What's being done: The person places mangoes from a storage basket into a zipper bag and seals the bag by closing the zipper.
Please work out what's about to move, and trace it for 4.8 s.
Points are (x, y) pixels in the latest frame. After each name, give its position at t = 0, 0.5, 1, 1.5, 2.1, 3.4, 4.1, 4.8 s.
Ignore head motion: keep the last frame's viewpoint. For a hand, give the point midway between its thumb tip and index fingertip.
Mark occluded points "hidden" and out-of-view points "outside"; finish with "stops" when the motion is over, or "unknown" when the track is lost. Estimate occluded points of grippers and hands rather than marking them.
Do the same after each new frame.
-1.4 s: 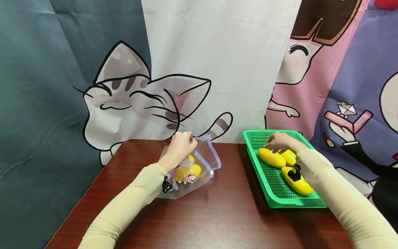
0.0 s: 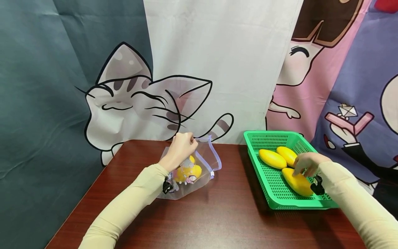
yellow mango: (297, 182) (297, 182) (297, 183) (295, 183) (294, 185) (290, 177) (288, 165) (275, 155)
right hand: (294, 171) (296, 177) (296, 177) (294, 178) (293, 185) (291, 173) (289, 161) (275, 151)

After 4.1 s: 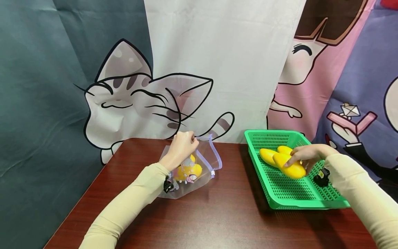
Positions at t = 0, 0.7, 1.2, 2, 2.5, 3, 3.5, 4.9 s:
yellow mango: (289, 165) (276, 155) (264, 150) (237, 147) (224, 148) (217, 153) (207, 156) (202, 162)
right hand: (290, 161) (276, 151) (264, 145) (235, 145) (224, 146) (215, 151) (206, 155) (241, 139)

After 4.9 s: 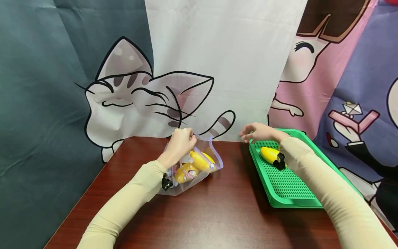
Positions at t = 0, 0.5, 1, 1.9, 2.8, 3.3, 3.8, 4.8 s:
clear zipper bag: (191, 165) (190, 162) (190, 157) (190, 160) (193, 164) stops
yellow mango: (203, 161) (202, 161) (200, 159) (197, 163) (197, 167) stops
left hand: (191, 139) (189, 133) (188, 125) (190, 131) (196, 137) stops
right hand: (242, 138) (268, 144) (276, 154) (276, 160) (274, 160) (274, 158) (272, 157) (274, 154)

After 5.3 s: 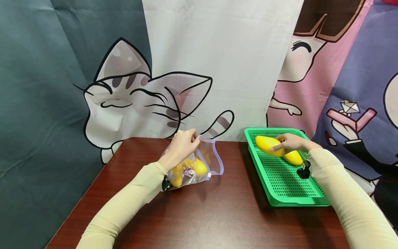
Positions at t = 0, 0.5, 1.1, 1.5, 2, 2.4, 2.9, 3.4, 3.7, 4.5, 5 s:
yellow mango: (271, 146) (266, 142) (257, 139) (249, 143) (237, 146) (227, 150) (217, 153) (213, 169) (212, 168) (203, 165) (202, 168)
left hand: (197, 138) (196, 138) (196, 138) (196, 139) (197, 139) (196, 139) (197, 139) (196, 140) (193, 138) (185, 128) (186, 126)
right hand: (274, 145) (269, 141) (260, 141) (252, 143) (240, 147) (230, 151) (221, 155) (214, 155) (215, 160) (232, 144) (268, 141)

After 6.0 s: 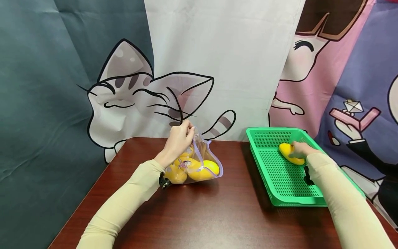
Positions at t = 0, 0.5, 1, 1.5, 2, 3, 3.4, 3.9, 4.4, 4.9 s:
yellow mango: (292, 154) (290, 154) (289, 153) (288, 154) (286, 155) (280, 153) (279, 153) (276, 150) (275, 146) (271, 143)
right hand: (292, 151) (289, 152) (287, 150) (288, 154) (287, 160) (281, 153) (281, 152) (279, 150) (277, 146) (274, 143)

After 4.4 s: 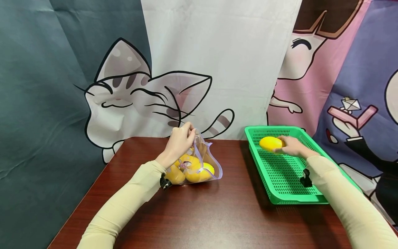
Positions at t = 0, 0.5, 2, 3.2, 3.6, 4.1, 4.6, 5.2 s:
yellow mango: (273, 145) (269, 141) (252, 132) (227, 140) (218, 145) (210, 149) (197, 156) (185, 159)
right hand: (276, 145) (272, 141) (254, 133) (229, 140) (220, 146) (211, 150) (204, 149) (209, 147)

